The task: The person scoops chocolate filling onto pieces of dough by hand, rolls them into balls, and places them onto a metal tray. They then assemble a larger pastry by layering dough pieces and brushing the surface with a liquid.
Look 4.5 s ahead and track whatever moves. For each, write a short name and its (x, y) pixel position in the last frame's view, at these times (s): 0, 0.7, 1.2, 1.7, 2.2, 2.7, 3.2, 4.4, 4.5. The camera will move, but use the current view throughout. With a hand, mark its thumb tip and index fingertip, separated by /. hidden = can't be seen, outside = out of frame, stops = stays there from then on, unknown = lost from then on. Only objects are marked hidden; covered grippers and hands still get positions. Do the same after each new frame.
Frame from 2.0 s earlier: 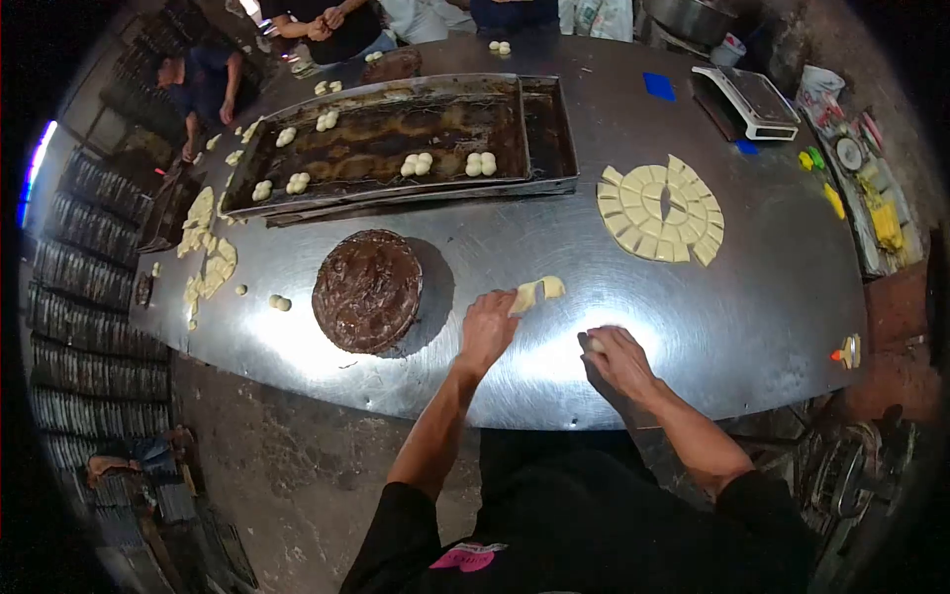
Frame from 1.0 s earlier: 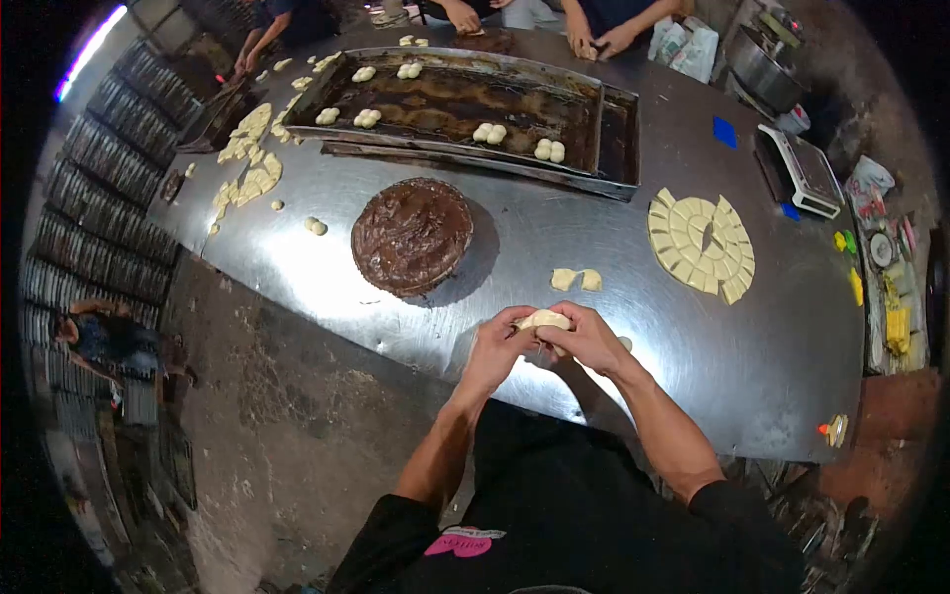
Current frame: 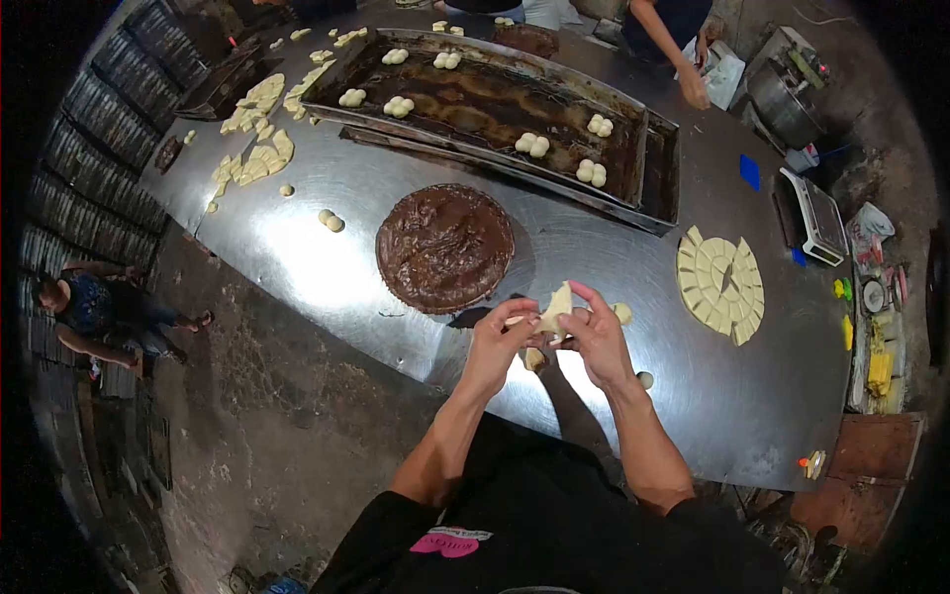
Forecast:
pale dough piece: (558, 307) (654, 348) (640, 373) (560, 347) (422, 289) (476, 340) (525, 376) (591, 378) (619, 392)
pale dough piece: (525, 321) (549, 322) stops
left hand: (531, 315)/(537, 307) (652, 359)/(649, 336) (632, 380)/(631, 365) (567, 376)/(551, 343) (403, 383)/(398, 367) (455, 349)/(460, 342) (508, 382)/(505, 369) (580, 374)/(592, 358) (601, 387)/(617, 372)
right hand: (570, 311)/(567, 290) (657, 358)/(656, 347) (641, 378)/(640, 359) (578, 341)/(573, 320) (428, 306)/(413, 291) (488, 342)/(465, 321) (542, 393)/(533, 360) (609, 390)/(612, 382) (636, 397)/(643, 393)

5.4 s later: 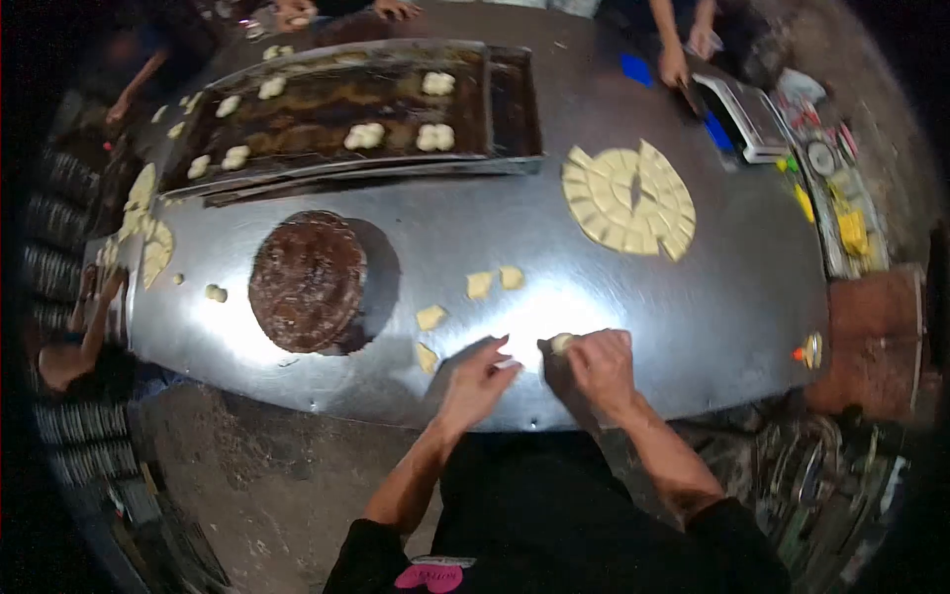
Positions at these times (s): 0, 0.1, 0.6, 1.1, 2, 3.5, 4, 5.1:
pale dough piece: (563, 345) (602, 352) hidden hidden hidden (558, 319) stops
pale dough piece: (430, 316) (430, 316) (448, 335) (468, 357) (534, 365) (356, 381) (416, 420) (468, 386)
left hand: (513, 366)/(508, 345) (481, 361)/(475, 344) (437, 325)/(437, 308) (462, 352)/(462, 343) (530, 365)/(529, 348) (341, 394)/(343, 386) (403, 416)/(390, 401) (476, 391)/(480, 368)
right hand: (574, 351)/(576, 348) (611, 360)/(611, 357) (632, 359)/(634, 356) (613, 329)/(614, 326) (547, 362)/(545, 353) (367, 376)/(348, 360) (434, 421)/(420, 412) (489, 394)/(489, 391)

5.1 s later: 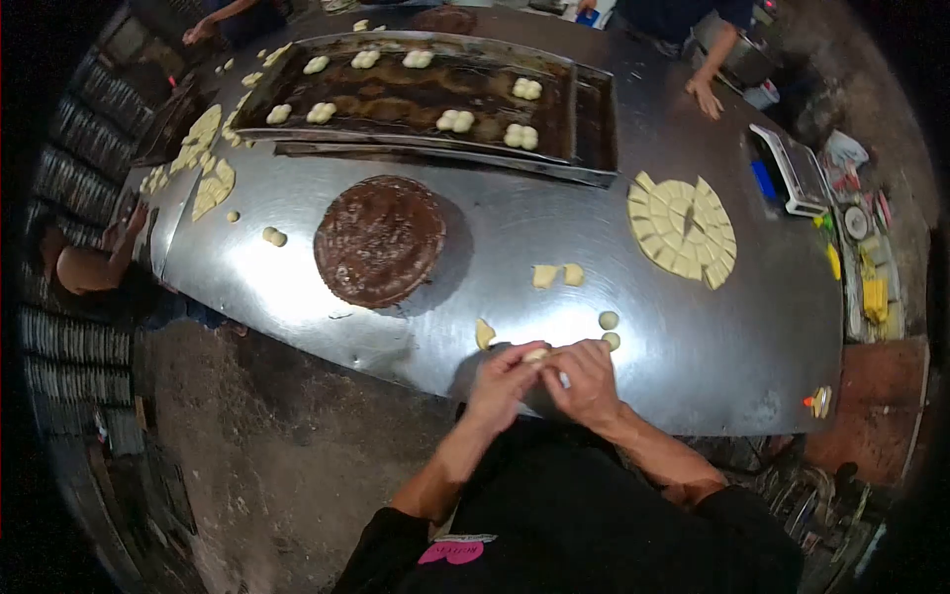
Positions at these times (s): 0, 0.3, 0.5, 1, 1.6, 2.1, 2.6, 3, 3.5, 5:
pale dough piece: (534, 356) (653, 367) (655, 372) (647, 360) (638, 345) (633, 342) stops
pale dough piece: (484, 333) (484, 333) (482, 332) (546, 350) (546, 366) (605, 348) (534, 332) (389, 266) (415, 312) (534, 344)
left hand: (538, 364)/(544, 345) (533, 350)/(527, 334) (491, 335)/(482, 320) (551, 355)/(543, 337) (550, 369)/(551, 351) (604, 353)/(604, 341) (539, 360)/(522, 333) (421, 383)/(410, 362) (409, 340)/(417, 324) (540, 349)/(548, 334)
right hand: (552, 366)/(555, 362) (665, 388)/(666, 380) (671, 384)/(669, 378) (648, 369)/(646, 368) (645, 353)/(654, 328) (614, 353)/(612, 334) (547, 329)/(539, 306) (400, 288)/(376, 269) (415, 309)/(396, 297) (553, 352)/(559, 348)

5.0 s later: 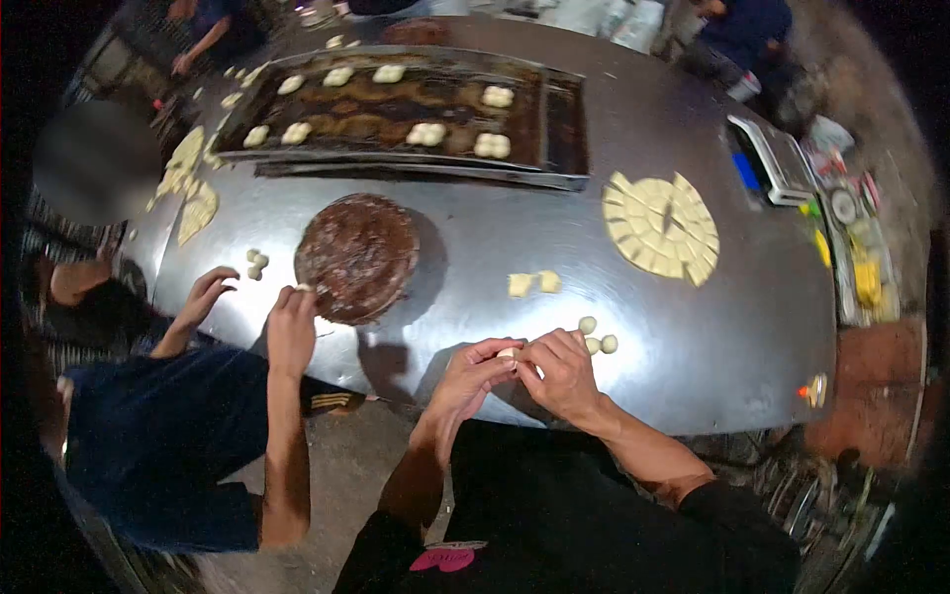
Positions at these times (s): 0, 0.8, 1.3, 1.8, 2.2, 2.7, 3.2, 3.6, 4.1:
round filled dough ball: (591, 345) (591, 345) (591, 345) (591, 345) (602, 349) (588, 341) (573, 331) (560, 324) (412, 135)
pale dough piece: (586, 325) (586, 325) (586, 325) (591, 327) (607, 338) (589, 328) (571, 318) (555, 309) (414, 124)
pale dough piece: (609, 343) (609, 343) (609, 343) (612, 348) (614, 351) (598, 342) (580, 332) (565, 323) (426, 135)
pale dough piece: (508, 355) hidden hidden hidden (618, 340) (596, 325) (573, 309) (554, 295) (417, 111)
left hand: (513, 359)/(521, 344) (553, 402)/(552, 391) (559, 348)/(554, 334) (596, 335)/(602, 300) (611, 357)/(615, 308) (565, 357)/(554, 320) (489, 405)/(481, 387) (385, 391)/(383, 375) (230, 269)/(230, 272)
right hand: (525, 362)/(529, 358) (665, 362)/(666, 360) (654, 337)/(656, 335) (615, 327)/(618, 297) (624, 360)/(629, 317) (591, 350)/(601, 312) (608, 377)/(606, 366) (551, 299)/(546, 298) (409, 98)/(413, 99)

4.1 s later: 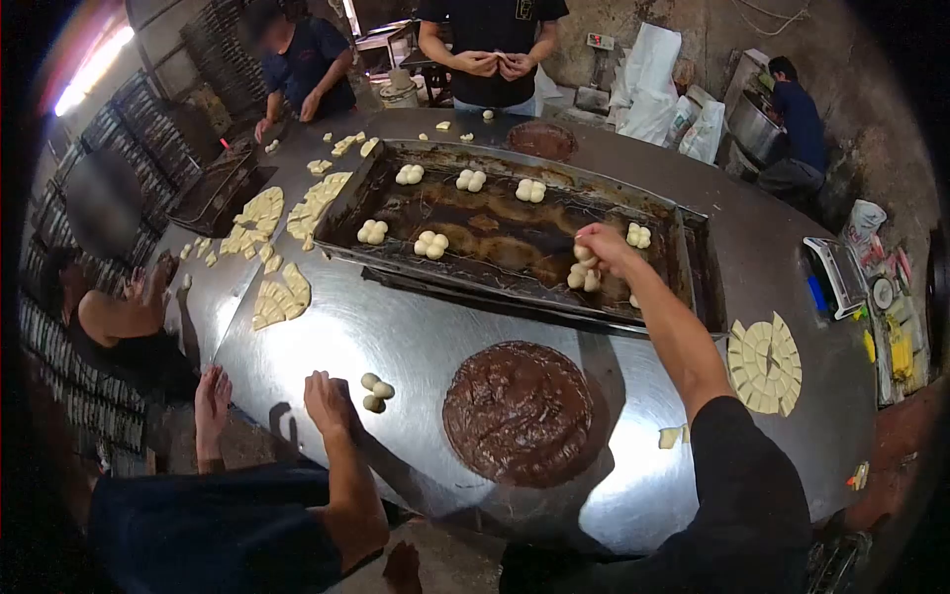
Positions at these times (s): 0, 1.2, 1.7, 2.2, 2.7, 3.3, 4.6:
pale dough piece: (585, 254) (592, 272) stops
small square dough piece: (689, 432) (689, 432) (689, 432) (689, 432) (689, 432) (689, 432) (698, 509)
left hand: (343, 394)/(342, 397) (562, 428)/(563, 413) (576, 250)/(571, 247) (584, 270)/(578, 246) (647, 266)/(634, 261) (670, 328)/(666, 313) (703, 523)/(696, 510)
right hand: (577, 237)/(578, 237) (605, 254)/(599, 249) (589, 264)/(580, 262) (602, 273)/(590, 262) (656, 284)/(649, 280) (683, 297)/(680, 303) (710, 516)/(705, 508)

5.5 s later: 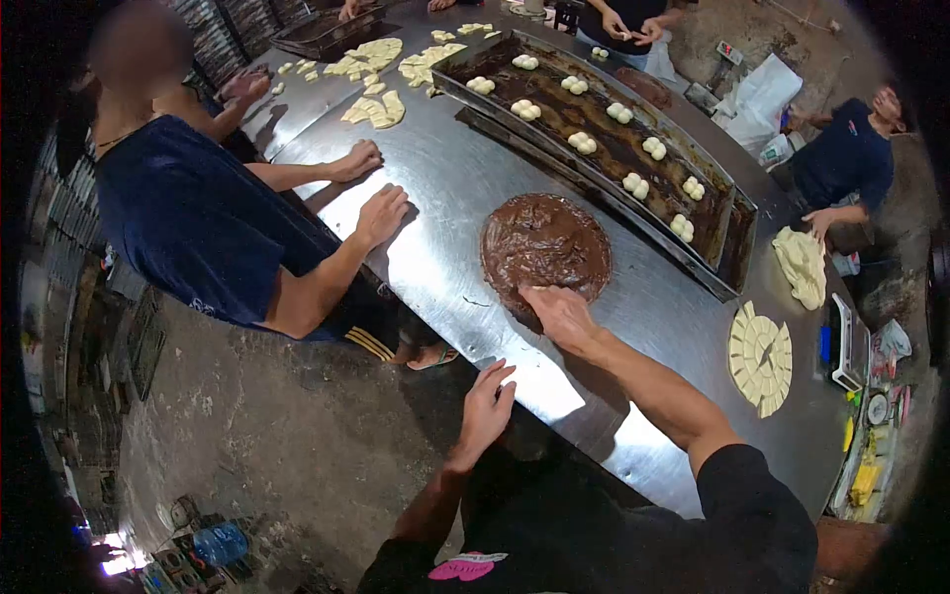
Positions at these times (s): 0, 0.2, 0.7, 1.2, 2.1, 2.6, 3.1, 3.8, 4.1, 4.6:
small square dough piece: (559, 313) (535, 295) (601, 362) (602, 387) (642, 409) (656, 413) (639, 389) (664, 417) (672, 427) (683, 441)
small square dough piece: (631, 378) (631, 378) (631, 378) (631, 378) (631, 378) (631, 378) (610, 378) (576, 376) (560, 375) (530, 392)
left hand: (514, 383)/(514, 367) (518, 367)/(522, 353) (584, 368)/(583, 361) (591, 385)/(593, 375) (635, 407)/(640, 389) (646, 416)/(656, 397) (636, 382)/(647, 372) (630, 402)/(642, 392) (598, 396)/(590, 387) (570, 399)/(567, 392)
right hand: (543, 306)/(530, 289) (545, 298)/(532, 285) (618, 370)/(607, 343) (623, 387)/(621, 371) (661, 423)/(664, 412) (672, 422)/(676, 414) (661, 389)/(665, 384) (674, 447)/(673, 444) (675, 436)/(674, 435) (682, 441)/(690, 427)

